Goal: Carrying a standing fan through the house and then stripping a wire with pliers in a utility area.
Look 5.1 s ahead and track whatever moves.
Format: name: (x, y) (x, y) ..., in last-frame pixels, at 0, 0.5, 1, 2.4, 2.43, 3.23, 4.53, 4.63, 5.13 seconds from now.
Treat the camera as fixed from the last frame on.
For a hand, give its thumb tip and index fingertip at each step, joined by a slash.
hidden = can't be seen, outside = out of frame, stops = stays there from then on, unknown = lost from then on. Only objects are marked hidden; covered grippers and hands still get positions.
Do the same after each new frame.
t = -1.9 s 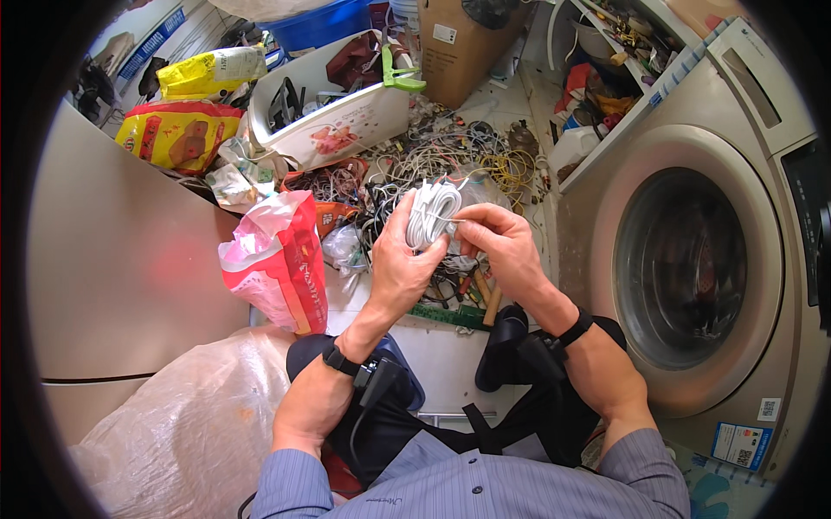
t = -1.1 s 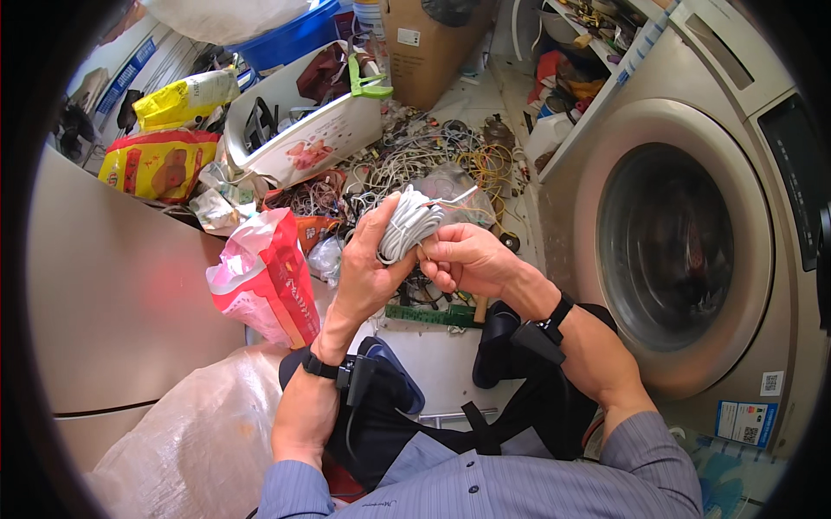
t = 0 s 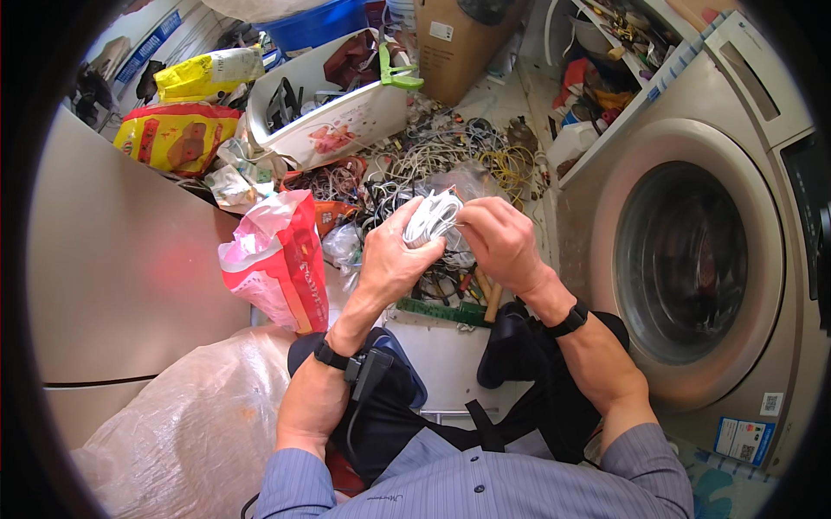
coil of white cable: (431, 218) (431, 219) (429, 214) (429, 210) (429, 212) (436, 228) (420, 203) (408, 200) (353, 182)
short white tie wire: (453, 224) (447, 224) (450, 226) (448, 219) (447, 222) (448, 238) (444, 234) (455, 218) (478, 252)
left hand: (439, 237)/(418, 196) (437, 233)/(413, 189) (441, 233)/(413, 187) (441, 227)/(416, 195) (440, 228)/(416, 195) (442, 246)/(421, 196) (404, 203)/(427, 193) (388, 198)/(416, 188) (331, 174)/(361, 166)
right hand: (460, 223)/(463, 219) (460, 229)/(459, 222) (470, 212)/(456, 229) (452, 229)/(450, 224) (450, 230)/(448, 223) (449, 238)/(451, 237) (458, 249)/(459, 251) (489, 220)/(485, 222) (490, 206)/(487, 206)

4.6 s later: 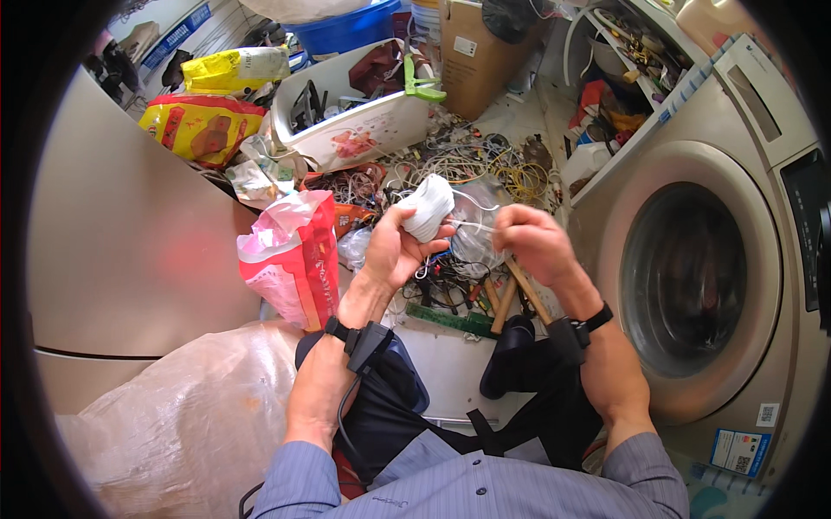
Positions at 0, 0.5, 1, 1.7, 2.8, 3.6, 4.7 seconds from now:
coil of white cable: (428, 206) (377, 185) (362, 188) (376, 201) hidden (412, 198) (532, 202)
short white tie wire: (473, 226) (492, 260) (466, 274) (482, 222) hidden hidden hidden
left hand: (410, 203)/(437, 196) (358, 176)/(386, 171) (361, 187)/(360, 174) (369, 195)/(374, 189) (360, 219)/(367, 209) (406, 204)/(410, 183) (363, 163)/(376, 162)
right hand: (505, 229)/(501, 231) (506, 217)/(503, 217) (478, 235)/(477, 232) (500, 185)/(499, 184) unknown

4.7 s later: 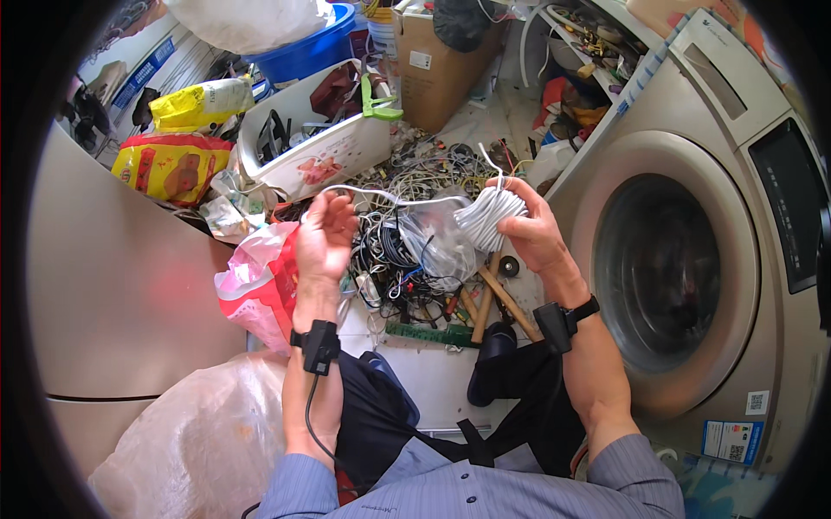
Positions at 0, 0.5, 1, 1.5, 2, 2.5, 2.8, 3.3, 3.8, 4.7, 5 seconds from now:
coil of white cable: (490, 217) (499, 243) (491, 242) (484, 242) (465, 261) (431, 251) (400, 244) (374, 232) (349, 223) (366, 243) (429, 283)
left hand: (325, 194)/(337, 191) (281, 209)/(292, 199) (312, 207)/(320, 207) (356, 222)/(359, 207) (428, 261)/(423, 244) (437, 258)/(445, 235) (386, 236)/(425, 223) (363, 227)/(387, 207) (335, 220)/(355, 203) (371, 268)/(369, 219) (431, 305)/(436, 256)
right hand: (505, 223)/(489, 184) (509, 245)/(483, 210) (505, 253)/(477, 218) (498, 256)/(470, 220) (465, 262)/(451, 226) (452, 235)/(446, 219) (438, 263)/(431, 248) (526, 187)/(517, 186) (583, 175)/(578, 172) (454, 229)/(442, 232) (442, 246)/(431, 239)

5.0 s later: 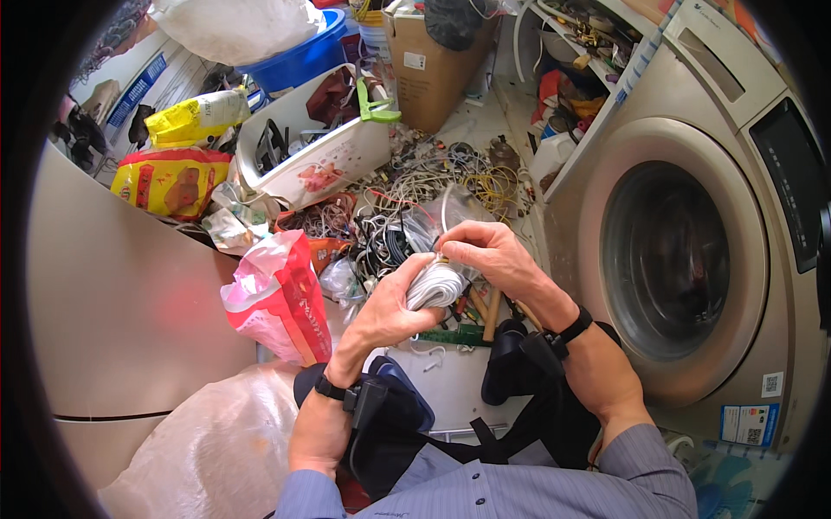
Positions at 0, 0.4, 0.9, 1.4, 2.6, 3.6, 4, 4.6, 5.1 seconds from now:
coil of white cable: (435, 285) (451, 303) (435, 297) (436, 297) (417, 295) (337, 241) (319, 254) (318, 254) (345, 235)
clear plastic bag: (443, 218) (443, 218) (443, 218) (443, 218) (443, 218) (443, 218) (439, 233) (385, 201) (421, 204)
left hand: (439, 307)/(441, 257) (453, 320)/(459, 279) (429, 267)/(452, 268) (432, 268)/(449, 267) (424, 273)/(425, 270) (311, 213)/(318, 207) (303, 224)/(312, 221) (304, 223)/(313, 220) (317, 208)/(326, 204)
right hand: (446, 247)/(435, 241) (450, 250)/(445, 253) (483, 212)/(466, 210) (493, 217)/(483, 217) (484, 224)/(476, 222) (463, 230)/(482, 214) (456, 238)/(481, 217) (380, 200)/(391, 204) (450, 257)/(453, 271)

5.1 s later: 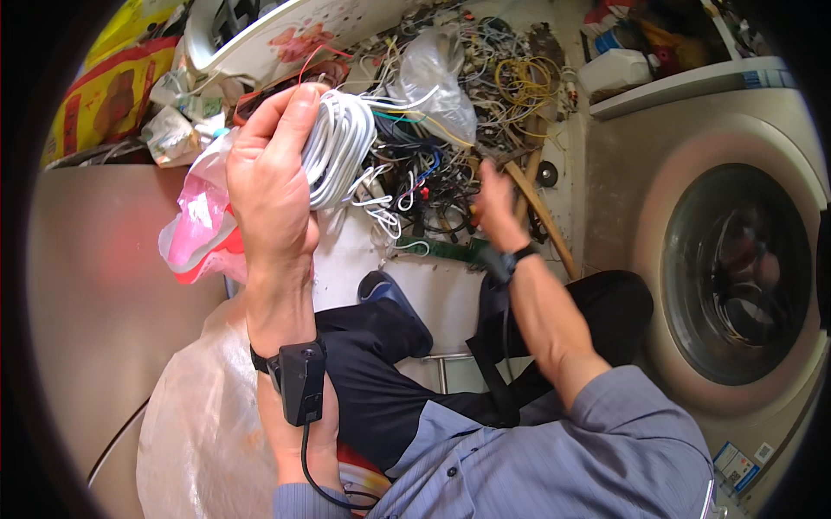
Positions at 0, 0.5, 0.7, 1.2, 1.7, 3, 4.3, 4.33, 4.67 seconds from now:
coil of white cable: (338, 148) (315, 170) (339, 156) (327, 157) (345, 160) (448, 164) (291, 107) (286, 108) (241, 127)
tangle of black and white cables: (413, 156) (372, 124) (400, 113) (398, 141) stops
wooden-handled hammer: (540, 214) (540, 214) (540, 214) (540, 214) (540, 214) (498, 196) (543, 172) (544, 173) (553, 173)
long wooden-handled hammer: (527, 182) (527, 182) (527, 182) (527, 182) (527, 182) (527, 182) (574, 160) (575, 160) (540, 143)
left hand: (284, 102)/(301, 93) (289, 107)/(306, 97) (309, 97)/(324, 89) (304, 93)/(318, 87) (325, 100)/(335, 90) (433, 105)/(442, 102) (254, 59)/(268, 48) (243, 62)/(257, 51) (196, 90)/(204, 81)
right hand: (464, 160)/(462, 175) (346, 100)/(349, 110) (373, 84)/(371, 96) (434, 191)/(431, 189) (434, 261)/(433, 255) (464, 228)/(469, 223) (566, 192)/(573, 190) (566, 192)/(574, 188) (588, 184)/(589, 182)

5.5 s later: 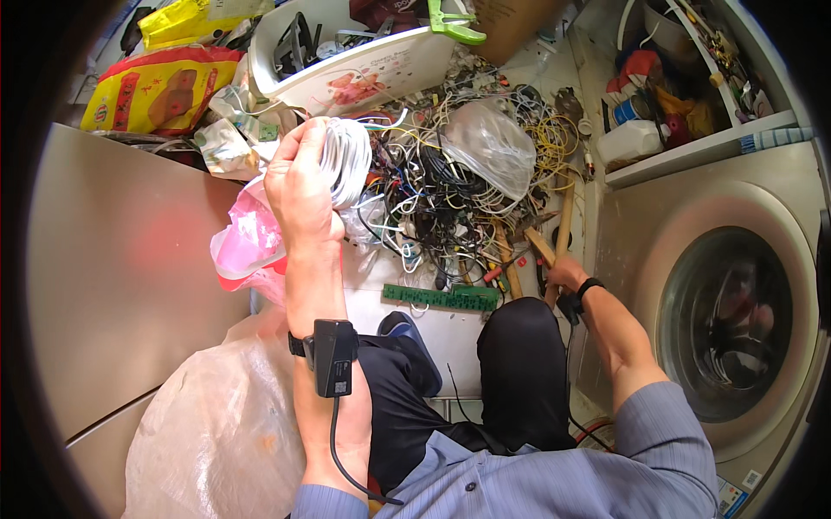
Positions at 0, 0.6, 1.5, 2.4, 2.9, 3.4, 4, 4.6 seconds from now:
coil of white cable: (343, 161) (342, 183) (361, 173) (370, 185) (372, 189) (373, 187) (371, 189) (394, 198)
tangle of black and white cables: (444, 188) (440, 181) (476, 136) (491, 168) stops
left hand: (310, 119)/(322, 113) (314, 142)/(324, 135) (334, 130)/(344, 123) (344, 138)/(352, 130) (349, 141)/(355, 133) (351, 140)/(358, 132) (352, 142)/(358, 135) (390, 145)/(395, 138)
right hand: (545, 268)/(553, 264) (431, 205)/(443, 148) (497, 95)/(502, 81) (471, 244)/(446, 225) (495, 185)/(489, 172) (505, 179)/(499, 166) (485, 264)/(483, 258) (497, 228)/(496, 223)

